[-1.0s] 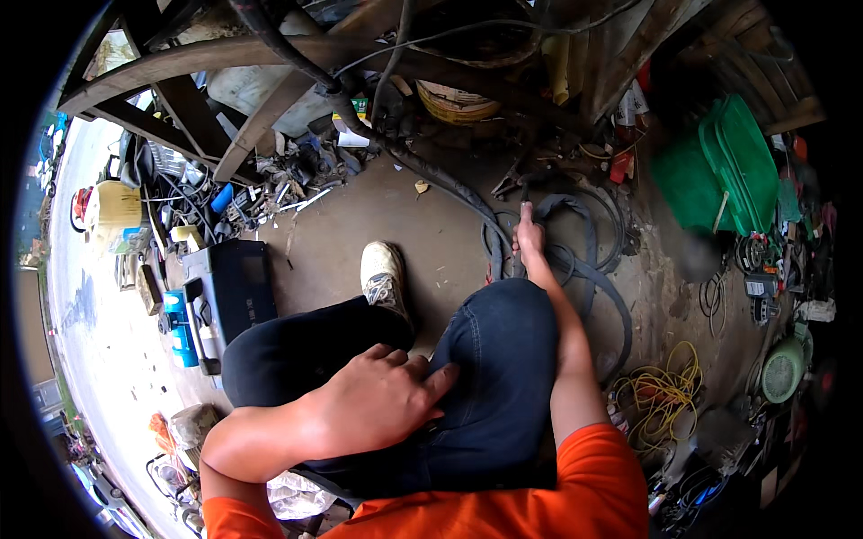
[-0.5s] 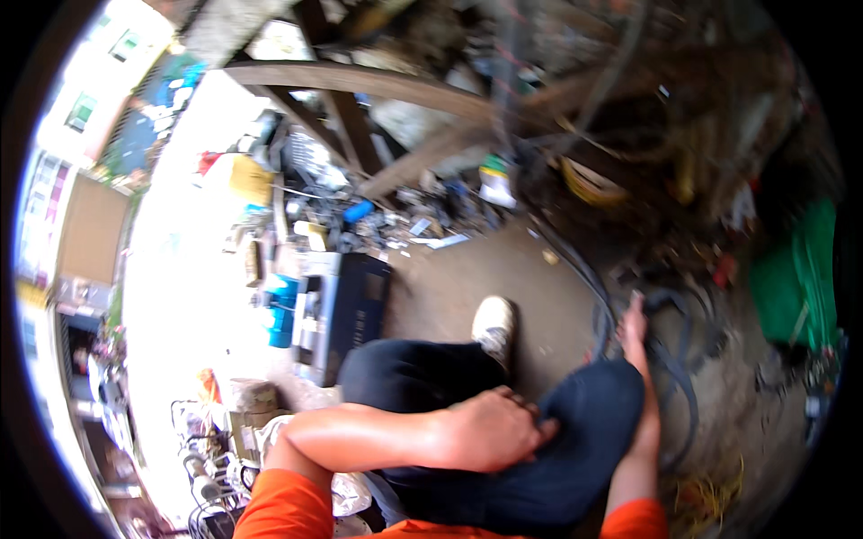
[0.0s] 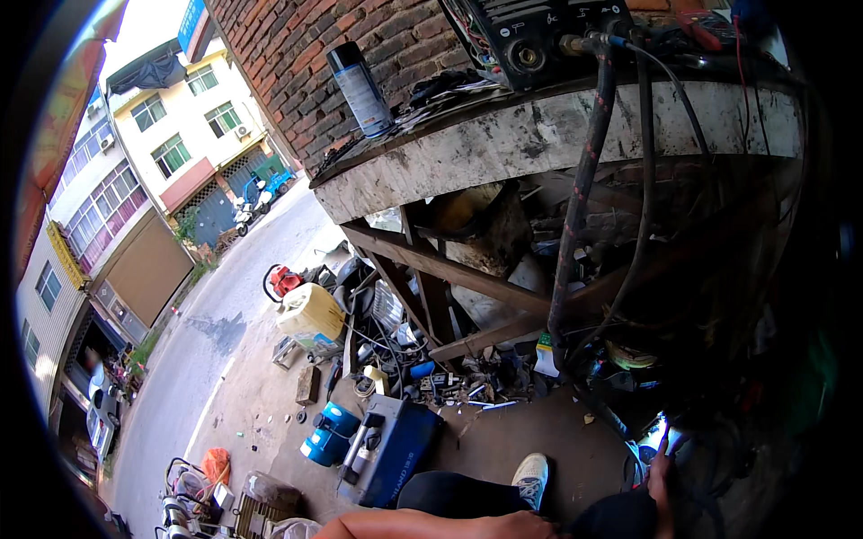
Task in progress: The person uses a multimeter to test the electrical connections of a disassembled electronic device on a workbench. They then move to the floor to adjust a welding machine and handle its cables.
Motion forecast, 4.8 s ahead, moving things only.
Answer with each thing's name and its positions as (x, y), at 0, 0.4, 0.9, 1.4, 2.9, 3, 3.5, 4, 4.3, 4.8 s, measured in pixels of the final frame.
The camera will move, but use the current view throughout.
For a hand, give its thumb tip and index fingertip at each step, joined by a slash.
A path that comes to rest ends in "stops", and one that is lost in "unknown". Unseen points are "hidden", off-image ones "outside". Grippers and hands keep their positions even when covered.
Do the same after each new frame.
TIG welding torch with cable: (662, 449) (660, 448) (661, 445) (665, 444) outside outside stops
left hand: outside outside outside/(564, 536) outside/(568, 538) outside/(574, 537) outside (568, 536)/(588, 513) (565, 516)/(580, 496) (549, 497)/(559, 482) (557, 509)/(565, 490)
right hand: (664, 435)/(652, 462) (660, 434)/(646, 462) (659, 437)/(645, 462) (664, 438)/(647, 461) outside (693, 530)/(682, 533) (645, 477)/(648, 479) (641, 464)/(644, 469) (654, 512)/(645, 518) (658, 522)/(655, 525)

